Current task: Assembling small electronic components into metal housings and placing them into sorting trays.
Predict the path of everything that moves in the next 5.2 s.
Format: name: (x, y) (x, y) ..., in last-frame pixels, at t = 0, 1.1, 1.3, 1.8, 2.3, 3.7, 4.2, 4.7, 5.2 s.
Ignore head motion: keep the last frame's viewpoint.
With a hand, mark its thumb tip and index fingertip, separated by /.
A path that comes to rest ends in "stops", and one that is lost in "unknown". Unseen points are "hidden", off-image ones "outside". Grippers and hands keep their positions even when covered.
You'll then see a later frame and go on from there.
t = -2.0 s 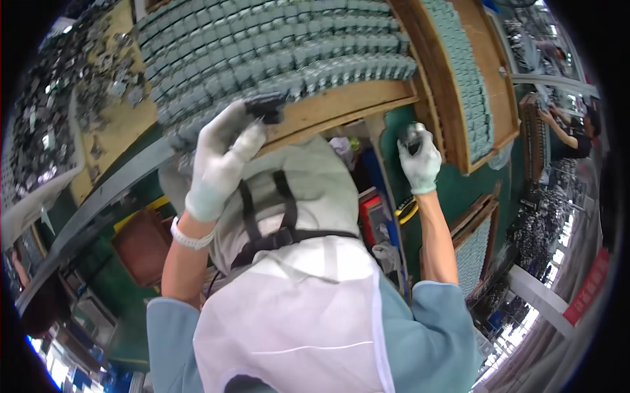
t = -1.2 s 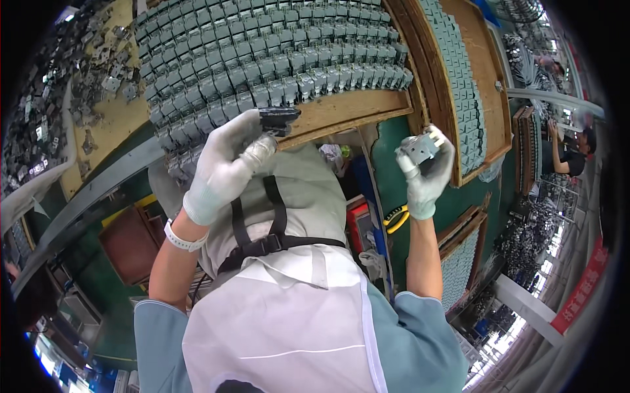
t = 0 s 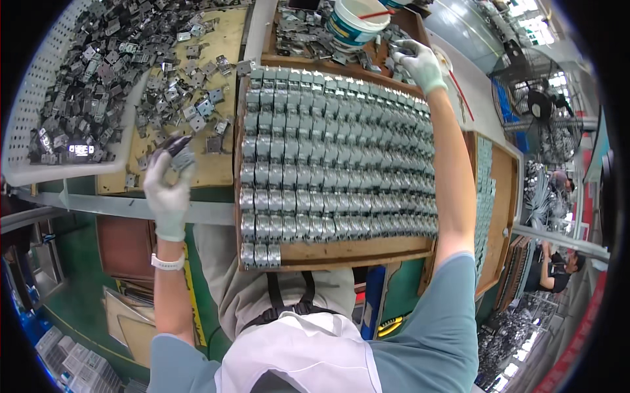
black handheld assembly jig: (174, 146) (170, 164) (246, 229) (282, 251) (283, 251) (291, 253) (288, 244) (297, 254) (298, 269)
gray switch with metal housing: (182, 158) (181, 169) (252, 247) (284, 273) (268, 263) (292, 274) (260, 250) (269, 252) (275, 249)
small thin screwdriver: (399, 47) (395, 204) (329, 233) (313, 268) (295, 270) (313, 260) (296, 264) (298, 263) hidden
left hand: (194, 163)/(185, 146) (193, 183)/(177, 161) (263, 273)/(251, 216) (292, 308)/(289, 238) (253, 280)/(273, 228) (292, 309)/(296, 231) (231, 267)/(268, 213) (231, 260)/(281, 220) (243, 257)/(289, 226)
right hand: (392, 55)/(393, 45) (391, 213)/(396, 195) (342, 242)/(336, 224) (308, 267)/(312, 263) (315, 273)/(307, 267) (324, 262)/(322, 259) (321, 269)/(313, 263) (328, 271)/(316, 268) (318, 264)/(308, 261)

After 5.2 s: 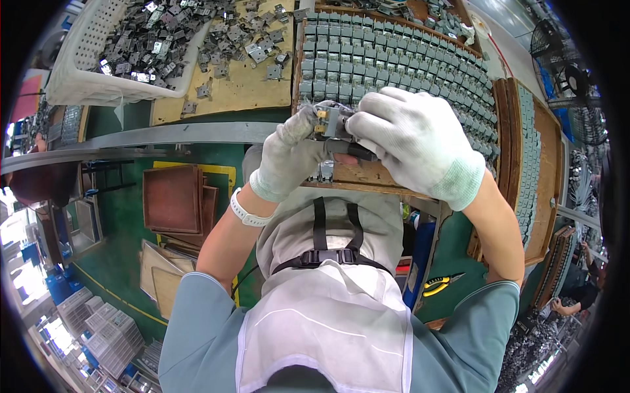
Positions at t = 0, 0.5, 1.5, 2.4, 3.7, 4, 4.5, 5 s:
black handheld assembly jig: (352, 147) (354, 149) (346, 120) (352, 155) (342, 104) (344, 112) (353, 137) (350, 140)
gray switch with metal housing: (331, 122) (329, 117) (314, 120) (334, 116) (317, 114) (320, 117) (327, 106) (337, 106)
left hand: (298, 118)/(346, 107) (304, 101)/(347, 113) (273, 122)/(323, 92) (313, 98)/(354, 104) (279, 116)/(312, 81) (280, 112)/(324, 81) (295, 105)/(344, 90) (302, 97)/(341, 90)
right hand: (373, 143)/(363, 129) (371, 140)/(367, 125) (390, 137)/(373, 118) (376, 133)/(369, 123) (379, 131)/(371, 113) (386, 133)/(366, 116) (372, 126)/(369, 111) (375, 125)/(371, 111)

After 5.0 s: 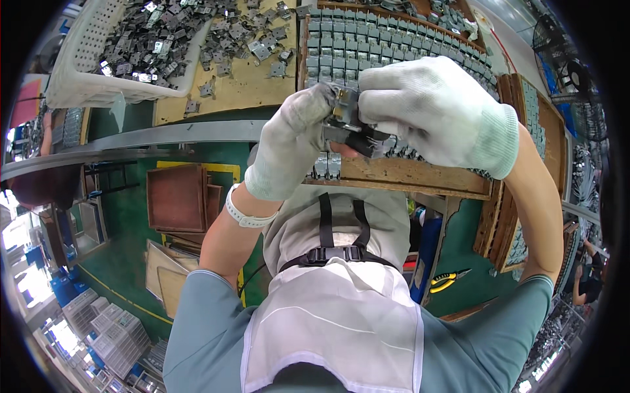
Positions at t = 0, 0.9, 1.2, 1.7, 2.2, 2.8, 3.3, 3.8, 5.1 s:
black handheld assembly jig: (359, 140) (388, 114) (486, 153) (534, 196) (522, 199) (526, 212) (518, 220) (508, 221) (430, 204)
gray switch with metal housing: (345, 106) (391, 148) (478, 177) (524, 209) (517, 212) (522, 208) (525, 202) (522, 202) (439, 226)
small thin screwdriver: hidden (424, 127) (519, 200) hidden hidden (551, 264) (544, 257) hidden (493, 290)
left hand: (311, 97)/(349, 90) (381, 185)/(384, 103) (471, 204)/(484, 144) (519, 219)/(531, 182) (517, 232)/(519, 185) (521, 223)/(522, 192) (528, 188)/(526, 200) (531, 183)/(525, 200) (413, 223)/(435, 214)
right hand: (384, 125)/(381, 111) (416, 138)/(410, 124) (490, 184)/(501, 176) (527, 225)/(534, 221) (521, 218)/(528, 216) (532, 237)/(541, 236) (522, 239)/(531, 233) (522, 234)/(529, 232) (427, 240)/(445, 204)

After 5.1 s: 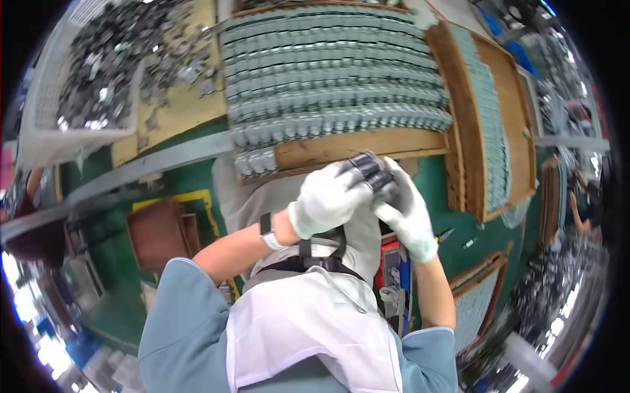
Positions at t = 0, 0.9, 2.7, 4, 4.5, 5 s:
black handheld assembly jig: (368, 170) (193, 88) (315, 145) (330, 173) (314, 169) (316, 183)
gray switch with metal housing: (386, 190) (275, 162) stops
gray switch component: hidden hidden (361, 154) (351, 185) (332, 177) (329, 196)
square metal cover plate: hidden hidden (319, 160) (335, 188) (323, 182) (321, 199)
left hand: (357, 194)/(375, 178) (201, 104)/(195, 84) (304, 159)/(320, 141) (320, 182)/(331, 174) (302, 182)/(306, 173) (304, 193)/(307, 190)
right hand: (379, 207)/(390, 167) (299, 182)/(293, 138) (355, 165)/(351, 148) (343, 203)/(351, 180) (327, 196)/(329, 162) (322, 216)/(329, 183)

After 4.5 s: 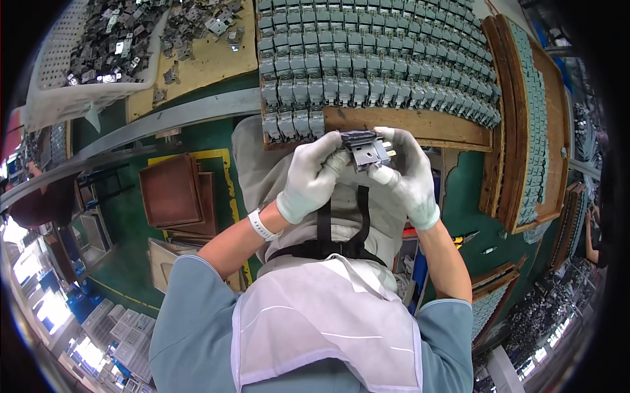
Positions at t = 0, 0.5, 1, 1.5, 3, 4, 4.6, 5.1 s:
black handheld assembly jig: (358, 139) (358, 155) (261, 96) (229, 41) (253, 31) (367, 117) (381, 135) (364, 129)
gray switch component: (381, 151) (375, 174) (358, 124) (336, 122) stops
square metal cover plate: (366, 155) (361, 174) (356, 126) hidden hidden hidden hidden hidden
gray switch component: hidden hidden hidden hidden (542, 205) (380, 134) (390, 156) (387, 139)
square metal cover plate: hidden hidden hidden hidden (268, 48) (372, 135) (383, 154) (376, 143)
left hand: (342, 150)/(348, 141) (343, 164)/(346, 161) (262, 113)/(264, 91) (230, 47)/(230, 33) (244, 58)/(261, 22) (360, 128)/(371, 120) (365, 143)/(374, 139) (354, 145)/(355, 136)
right hand: (371, 172)/(376, 134) (359, 193)/(372, 157) (353, 141)/(359, 101) (408, 147)/(421, 105) (542, 203)/(542, 198) (392, 146)/(394, 135) (387, 173)/(399, 140) (367, 165)/(392, 115)

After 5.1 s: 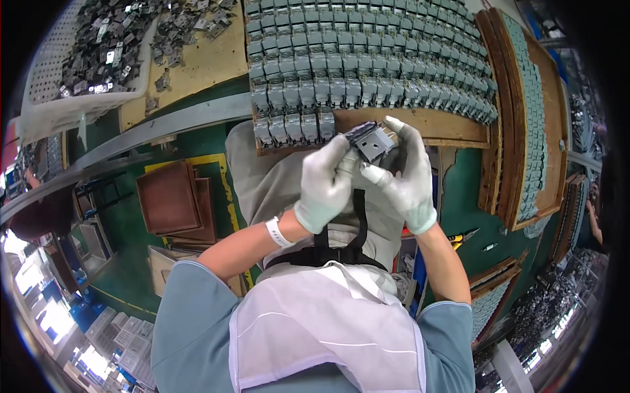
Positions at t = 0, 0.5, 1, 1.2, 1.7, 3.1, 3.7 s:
black handheld assembly jig: (359, 132) (172, 65) (179, 58) (182, 54) (187, 46) (353, 109) (358, 129)
gray switch component: (384, 140) (370, 131) (308, 121) stops
gray switch component: hidden hidden hidden hidden (531, 184) (376, 131) (375, 147)
square metal cover plate: hidden hidden hidden hidden hidden (360, 126) (364, 147)
left hand: (350, 149)/(351, 139) (186, 78)/(177, 69) (182, 58)/(179, 54) (186, 53)/(186, 46) (170, 50)/(176, 42) (355, 126)/(361, 107) (348, 143)/(360, 136)
right hand: (364, 169)/(388, 116) (365, 143)/(359, 106) (537, 168)/(541, 155) (544, 185)/(542, 181) (536, 182)/(540, 177) (400, 145)/(394, 118) (376, 163)/(386, 143)

